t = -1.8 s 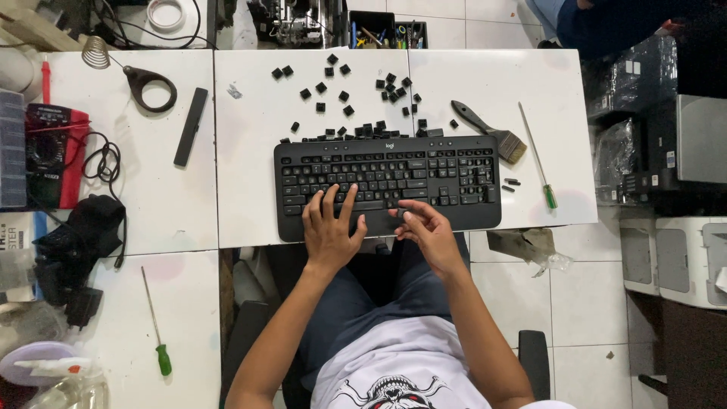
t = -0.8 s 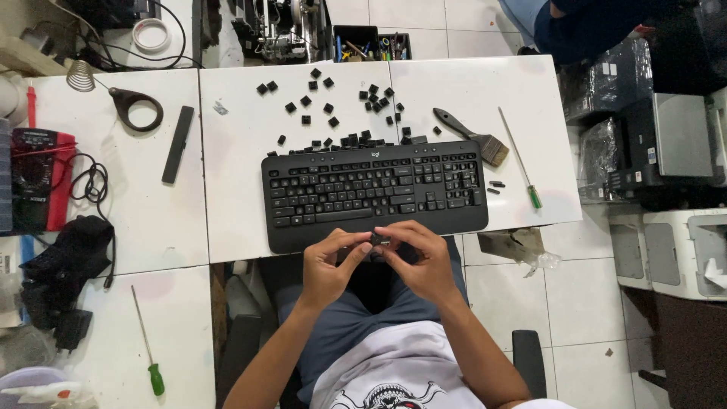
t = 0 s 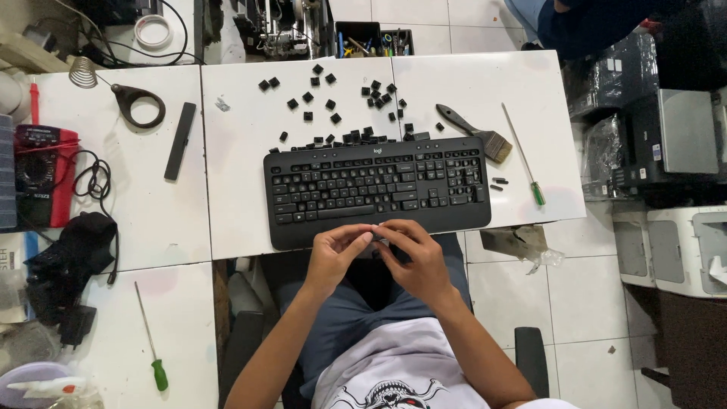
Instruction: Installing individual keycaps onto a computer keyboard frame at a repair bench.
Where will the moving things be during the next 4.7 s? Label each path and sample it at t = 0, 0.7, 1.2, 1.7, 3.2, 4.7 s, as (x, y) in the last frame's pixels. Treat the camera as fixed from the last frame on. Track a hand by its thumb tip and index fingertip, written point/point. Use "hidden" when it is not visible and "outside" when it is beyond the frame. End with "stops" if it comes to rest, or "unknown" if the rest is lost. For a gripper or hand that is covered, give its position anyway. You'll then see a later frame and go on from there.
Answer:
black keycap: (376, 235) (397, 178) (393, 176) (395, 176) (400, 170) hidden
left hand: (373, 236)/(374, 224) (363, 232)/(367, 221) (354, 226)/(361, 219) (350, 224)/(359, 218) stops
right hand: (378, 243)/(373, 226) (398, 181)/(395, 174) (398, 183)/(395, 177) (398, 181)/(395, 176) (400, 184)/(400, 181) (364, 137)/(362, 136)

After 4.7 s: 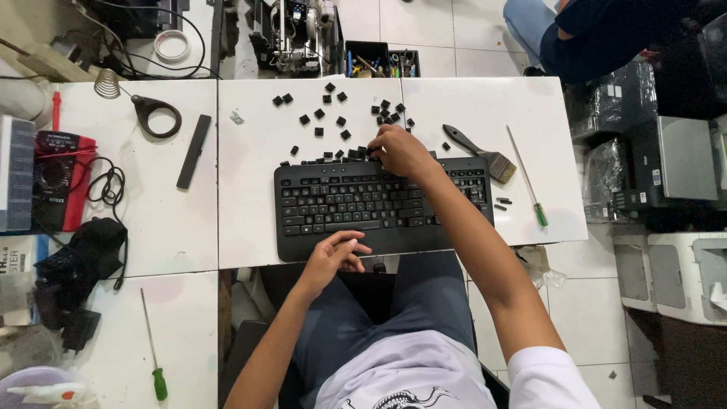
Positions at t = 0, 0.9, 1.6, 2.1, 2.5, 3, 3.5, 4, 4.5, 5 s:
black keycap: (370, 151) (370, 242) (386, 257) (388, 263) (381, 262) (430, 221) (428, 220) hidden hidden hidden
left hand: (356, 241)/(364, 234) (368, 250)/(364, 233) (387, 257)/(385, 250) (386, 261)/(390, 251) (381, 272)/(385, 243) (388, 271)/(389, 244) (386, 273)/(387, 249) (385, 271)/(384, 247) (372, 255)/(372, 237) (355, 247)/(359, 235)
right hand: (373, 154)/(371, 153) (373, 247)/(369, 231) (387, 269)/(385, 250) (381, 268)/(389, 262) (385, 271)/(380, 263) (432, 225)/(426, 216) (432, 225)/(428, 220) (410, 239)/(426, 219) (394, 187)/(388, 177) (363, 154)/(358, 150)

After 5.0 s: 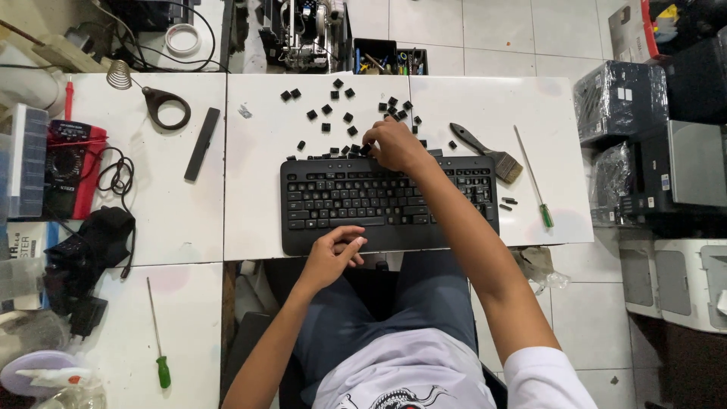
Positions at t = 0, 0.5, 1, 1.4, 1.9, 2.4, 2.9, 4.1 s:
black keycap: (366, 149) (363, 212) (359, 241) (374, 257) (407, 229) (401, 218) (399, 218) (390, 219)
left hand: (361, 241)/(364, 230) (353, 233)/(345, 209) (356, 243)/(357, 228) (372, 259)/(374, 247) (374, 259)/(374, 243) (369, 254)/(372, 242) stops
right hand: (371, 150)/(366, 146) (367, 211)/(373, 218) (366, 248)/(363, 246) (372, 267)/(374, 253) (403, 232)/(403, 226) (405, 221)/(400, 215) (403, 223)/(398, 215) (394, 225)/(388, 222)

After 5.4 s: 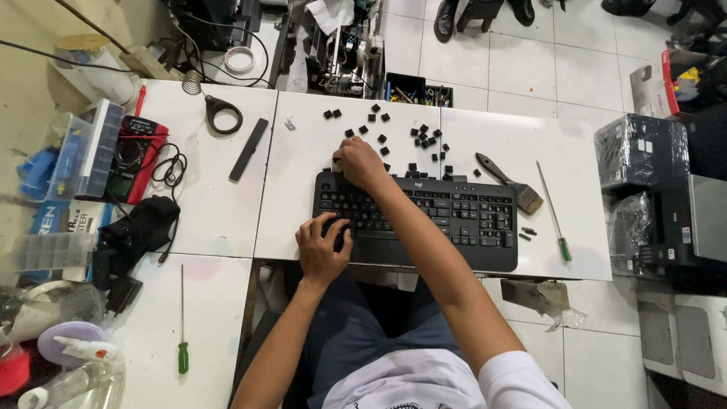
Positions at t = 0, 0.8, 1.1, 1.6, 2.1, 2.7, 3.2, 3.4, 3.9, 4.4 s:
small black keycap: (337, 158) (353, 198) (346, 216) (349, 220) (342, 219) (351, 190) (346, 189) (344, 185) hidden hidden
left hand: (347, 232)/(347, 223) (341, 223)/(344, 210) (350, 222)/(347, 207) (348, 225)/(349, 218) (343, 226)/(340, 214) (333, 219)/(332, 205) (346, 208)/(340, 187) (346, 208)/(339, 186) (356, 219)/(341, 187) (357, 224)/(340, 191)
right hand: (340, 163)/(339, 159) (356, 200)/(352, 192) (348, 217)/(341, 202) (351, 225)/(346, 213) (349, 231)/(342, 221) (352, 190)/(348, 182) (346, 190)/(342, 186) (347, 191)/(343, 187) (348, 197)/(347, 191) (345, 204)/(346, 194)

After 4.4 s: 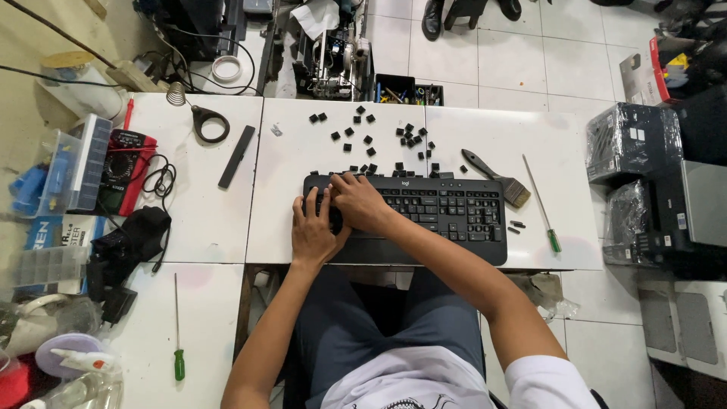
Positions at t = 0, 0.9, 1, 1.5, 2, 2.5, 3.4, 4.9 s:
small black keycap: hidden (354, 164) (360, 167) (363, 209) (357, 220) (360, 229) (358, 187) (356, 187)
left hand: (346, 225)/(328, 192) (347, 215)/(326, 186) (344, 214)/(327, 189) (359, 217)/(359, 205) (354, 216)/(359, 211) (356, 231)/(361, 224) (351, 220)/(352, 210) (350, 218)/(351, 210)
right hand: (334, 205)/(335, 196) (352, 166)/(350, 157) (356, 172)/(356, 162) (364, 213)/(364, 197) (359, 223)/(357, 217) (364, 233)/(360, 227) (359, 192)/(356, 189) (360, 188)/(356, 186)

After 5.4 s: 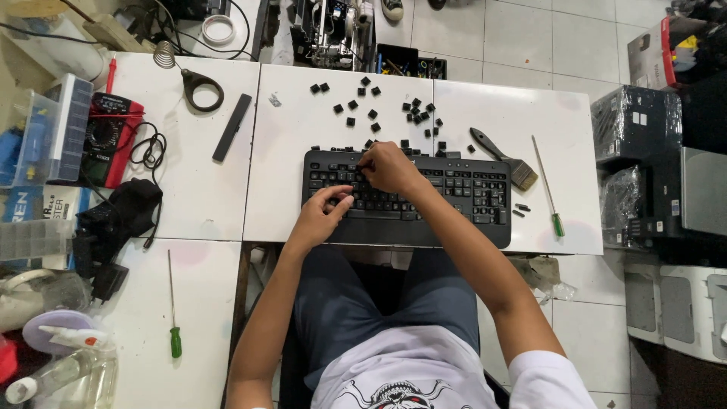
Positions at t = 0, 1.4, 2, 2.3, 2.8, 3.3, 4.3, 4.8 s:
small black keycap: hidden hidden hidden hidden hidden (369, 144) (359, 194) (363, 204)
left hand: (352, 199)/(352, 189) (350, 199)/(351, 189) (351, 199)/(351, 188) (352, 201)/(351, 191) (351, 200)/(351, 191) (349, 201)/(346, 190) (356, 205)/(356, 187) (361, 211)/(362, 194)
right hand: (364, 171)/(359, 166) (362, 169)/(358, 163) (365, 173)/(364, 174) (353, 184)/(358, 170) (352, 185)/(358, 166) (376, 145)/(365, 138) (359, 201)/(359, 183) (367, 211)/(363, 200)

